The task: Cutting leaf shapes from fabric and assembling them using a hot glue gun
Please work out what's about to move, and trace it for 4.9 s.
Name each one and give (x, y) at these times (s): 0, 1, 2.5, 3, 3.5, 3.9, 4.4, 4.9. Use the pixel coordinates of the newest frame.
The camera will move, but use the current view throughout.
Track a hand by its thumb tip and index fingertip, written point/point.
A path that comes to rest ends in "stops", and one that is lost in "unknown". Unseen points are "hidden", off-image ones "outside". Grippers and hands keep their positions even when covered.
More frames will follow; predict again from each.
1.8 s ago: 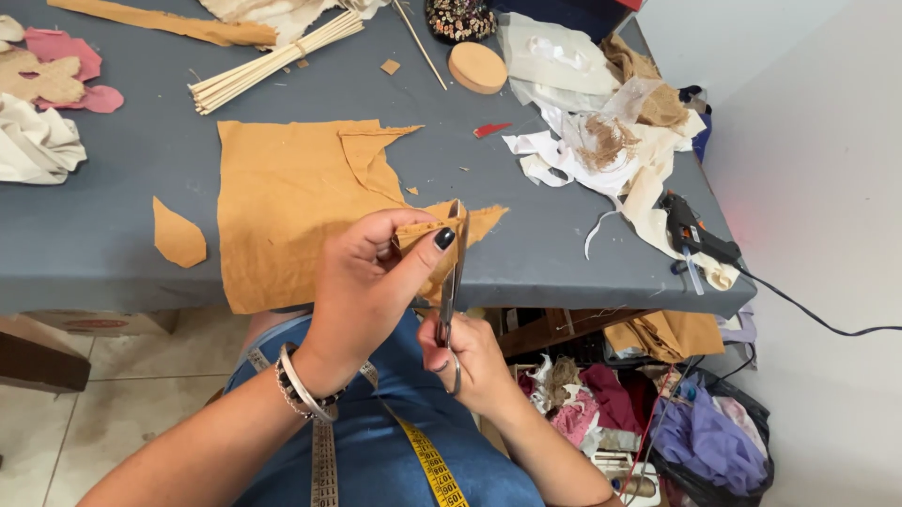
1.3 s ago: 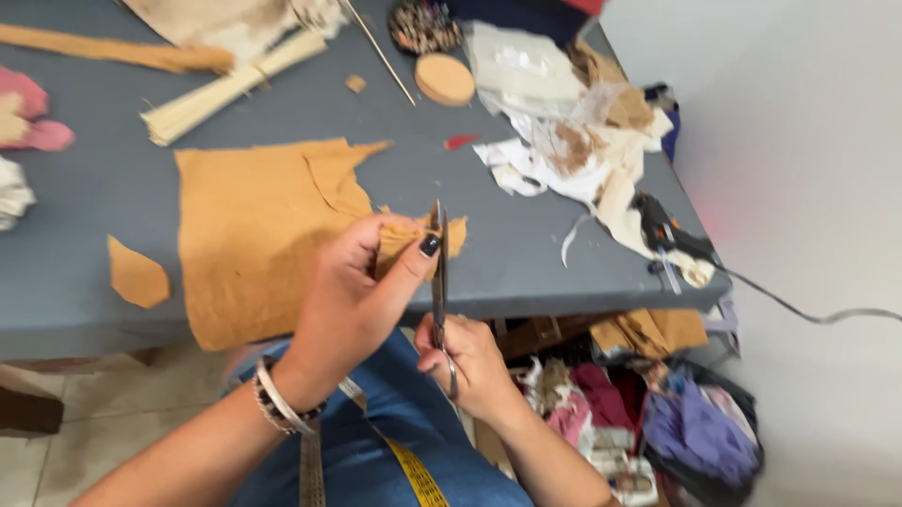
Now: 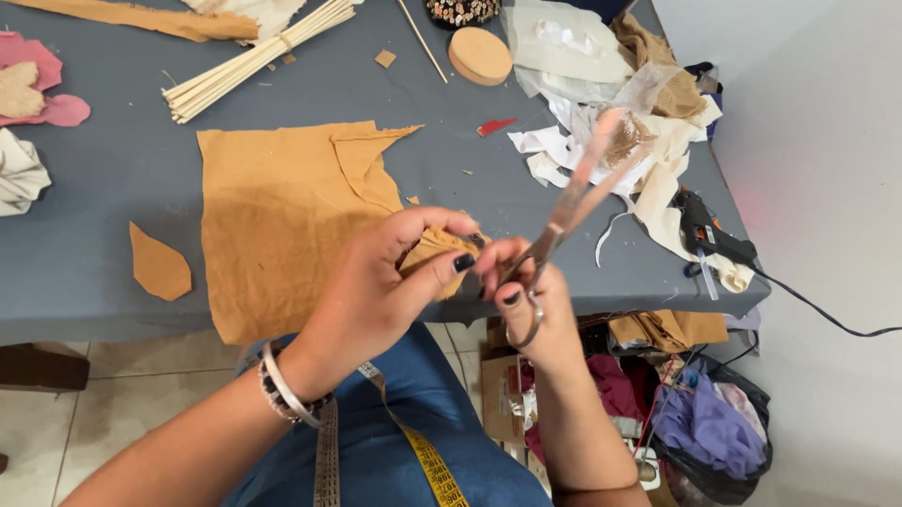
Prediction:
metal scissors: (552, 234) (512, 277) (447, 346) (437, 337) (433, 361) (447, 358) (448, 351) (440, 340)
ochre fabric leaf piece: (440, 251) (398, 363) (392, 212) (400, 221) (380, 216) (370, 200) (388, 211) (364, 211)
left hand: (455, 258)/(472, 234) (374, 380)/(412, 350) (427, 252)/(380, 176) (427, 269)/(383, 172) (416, 272)/(350, 166) (409, 286)/(327, 149) (403, 319)/(357, 136) (417, 299)/(313, 145)
right hand: (500, 290)/(477, 276) (432, 323)/(436, 317) (474, 426)/(413, 411) (448, 414)/(413, 394) (447, 435)/(405, 405) (454, 421)/(424, 397) (453, 435)/(425, 387) (438, 425)/(427, 386)

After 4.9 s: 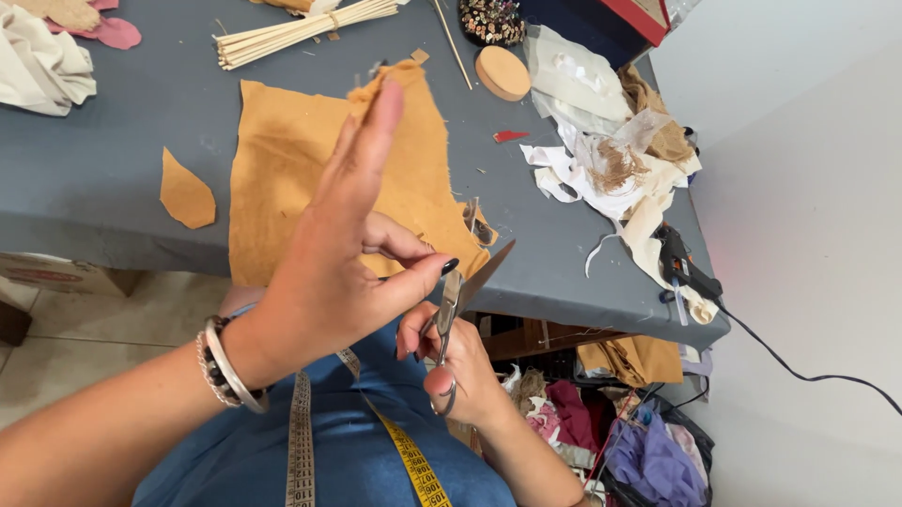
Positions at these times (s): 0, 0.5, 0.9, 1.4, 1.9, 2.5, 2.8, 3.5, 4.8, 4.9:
metal scissors: (448, 310) (446, 302) (449, 305) (450, 306) (446, 311) (446, 312) (444, 324) (559, 253) (452, 308) (451, 301)
ochre fabric leaf piece: (417, 162) (416, 163) (410, 141) (416, 159) (410, 161) (401, 162) (392, 153) (467, 280) (425, 259) (423, 253)
left hand: (443, 258)/(391, 89) (447, 259)/(385, 106) (449, 242)/(391, 75) (444, 250)/(395, 113) (439, 255)/(388, 109) (428, 260)/(384, 118) (422, 246)/(372, 103) (409, 310)/(477, 230) (417, 264)/(429, 253) (417, 259)/(435, 242)
right hand: (445, 381)/(424, 359) (445, 369)/(417, 351) (447, 373)/(422, 354) (448, 374)/(421, 357) (446, 384)/(419, 359) (442, 377)/(422, 363) (446, 392)/(420, 369) (477, 283)/(483, 281) (464, 355)/(447, 364) (462, 348)/(449, 358)

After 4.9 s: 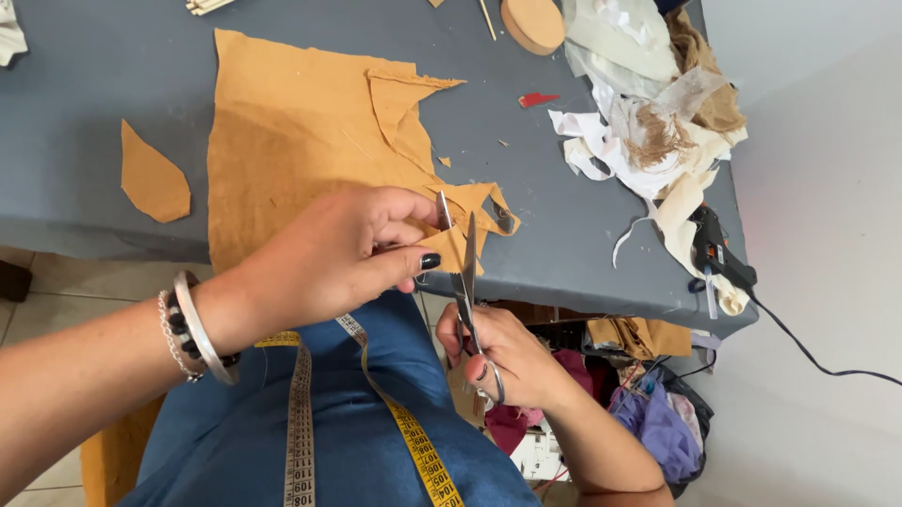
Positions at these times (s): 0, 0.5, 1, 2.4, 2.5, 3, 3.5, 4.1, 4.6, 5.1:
metal scissors: (464, 300) (461, 276) (482, 266) (554, 280) (557, 278) (515, 278) (442, 304) (444, 280) (439, 290) (437, 288)
ochre fabric leaf piece: (434, 246) (423, 222) (396, 241) (443, 291) (443, 288) (404, 293) (448, 267) (449, 232) (440, 234) (425, 234)
left hand: (427, 255)/(447, 232) (434, 223)/(428, 243) (369, 230)/(416, 187) outside/(210, 434) outside/(326, 397) (386, 305)/(409, 271) (427, 266)/(467, 219) (438, 251)/(456, 197) (420, 250)/(452, 198) (402, 254)/(451, 191)
right hand: (477, 362)/(460, 357) (470, 346)/(472, 347) (501, 334)/(463, 341) (468, 298)/(475, 294) (469, 298)/(475, 290) (426, 305)/(431, 303) (448, 385)/(393, 340) (439, 369)/(403, 338) (433, 375)/(414, 354) (427, 377)/(418, 358)

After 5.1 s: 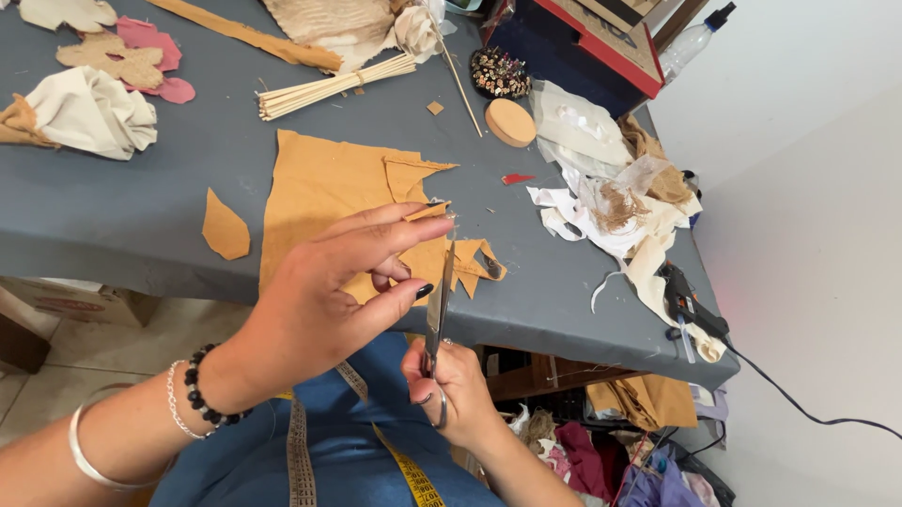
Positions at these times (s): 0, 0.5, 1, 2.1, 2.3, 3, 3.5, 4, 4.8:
metal scissors: (435, 321) (435, 328) (433, 329) (438, 331) (434, 334) (427, 336) (436, 326) (476, 356) (539, 319)
ochre fabric leaf piece: (426, 262) (417, 270) (418, 275) (412, 288) (403, 289) (397, 297) (419, 302) (421, 287) (455, 339)
left hand: (408, 280)/(445, 228) (399, 279)/(423, 256) (404, 291)/(432, 249) (390, 305)/(424, 267) (375, 303)/(421, 275) (370, 316)/(414, 280) (400, 324)/(425, 285) (410, 281)/(425, 268) (418, 350)/(422, 364)
right hand: (427, 390)/(419, 390) (427, 394)/(422, 399) (434, 403)/(423, 395) (436, 395)/(432, 393) (436, 396)/(432, 395) (435, 400)/(425, 400) (434, 384)/(426, 395) (506, 416)/(473, 431) (471, 348)/(469, 348)

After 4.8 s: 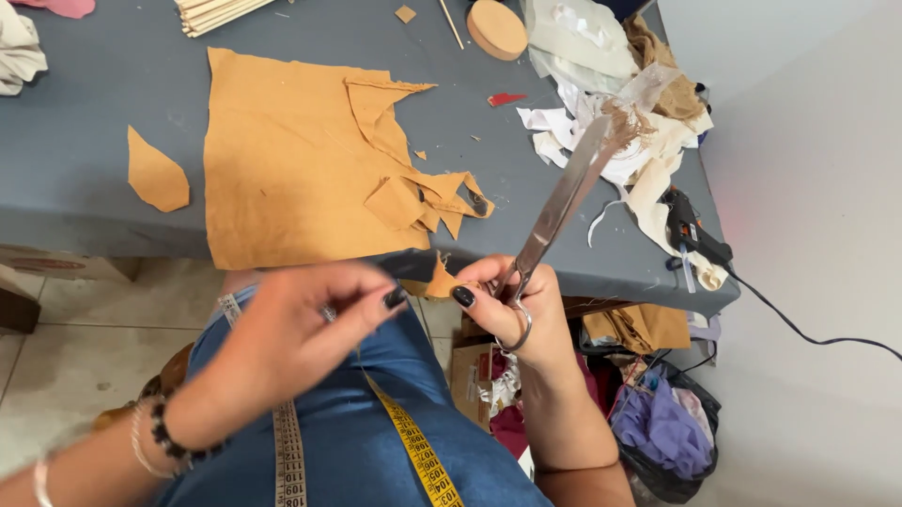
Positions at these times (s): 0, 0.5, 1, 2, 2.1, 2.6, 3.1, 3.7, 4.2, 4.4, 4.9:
metal scissors: (530, 256) (505, 253) (454, 322) (471, 280) (470, 279) (497, 235) (501, 226) (501, 232) stops
ochre fabric leaf piece: (438, 282) (423, 276) (470, 190) (471, 198) (470, 197) (506, 123) (508, 140) (503, 155) (514, 165) (512, 171) (504, 162)
left hand: (395, 297)/(402, 312) (402, 276)/(411, 268) (456, 203)/(452, 217) (462, 221)/(454, 229) (460, 219)/(454, 227) (497, 149)/(490, 157) (490, 159)/(485, 174) (488, 178)/(478, 191) (492, 183)/(485, 192) (492, 188)/(485, 199) (485, 179)/(476, 191)
right hand: (457, 290)/(455, 290) (444, 289)/(441, 283) (471, 393)/(440, 370) (471, 344)/(458, 339) (469, 343)/(456, 341) (488, 284)/(472, 301) (504, 276)/(478, 283) (497, 286)/(481, 292) (506, 300)/(480, 295) (504, 295)/(482, 294) (494, 292)/(487, 299)

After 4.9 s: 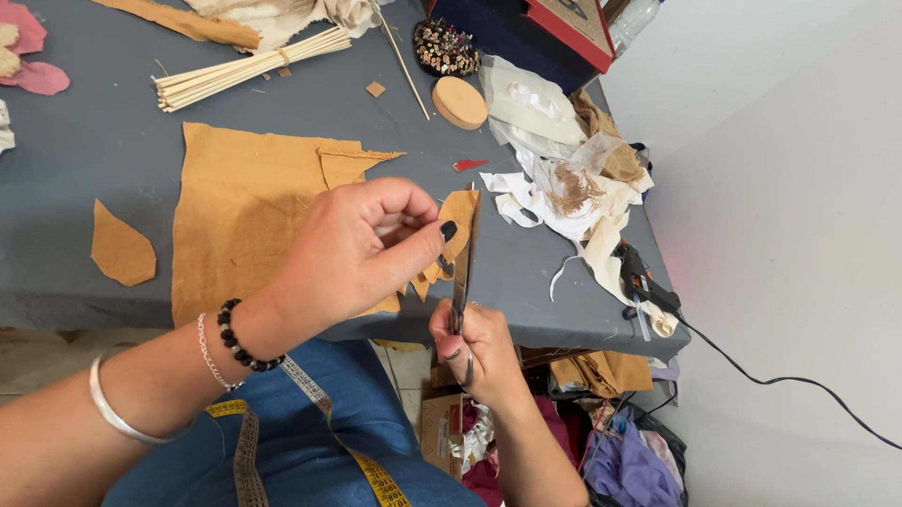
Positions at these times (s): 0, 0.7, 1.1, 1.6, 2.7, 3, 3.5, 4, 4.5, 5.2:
metal scissors: (459, 286) (459, 287) (459, 286) (459, 287) (525, 262) (548, 252) (551, 267) (439, 267) (488, 166) (446, 211)
ochre fabric leaf piece: (457, 218) (459, 239) (454, 237) (451, 231) (285, 194) (42, 303) (19, 256) stops
small ochre fabric square: hidden hidden hidden hidden (361, 274) (361, 274) (361, 274) (361, 274) (422, 244) (375, 223)
left hand: (439, 234)/(430, 245) (435, 254)/(427, 263) (434, 250)/(428, 261) (431, 239)/(426, 250) (290, 186)/(295, 198) outside (29, 221)/(27, 220) (191, 373)/(176, 406) (278, 313)/(248, 272) (367, 223)/(354, 205)
right hand: (450, 342)/(447, 348) (456, 349)/(441, 345) (452, 344)/(444, 345) (448, 342)/(446, 347) (494, 320)/(485, 330) (553, 297)/(512, 296) (558, 312)/(511, 306) (411, 293)/(412, 245) (430, 222)/(425, 225) (392, 248)/(398, 252)

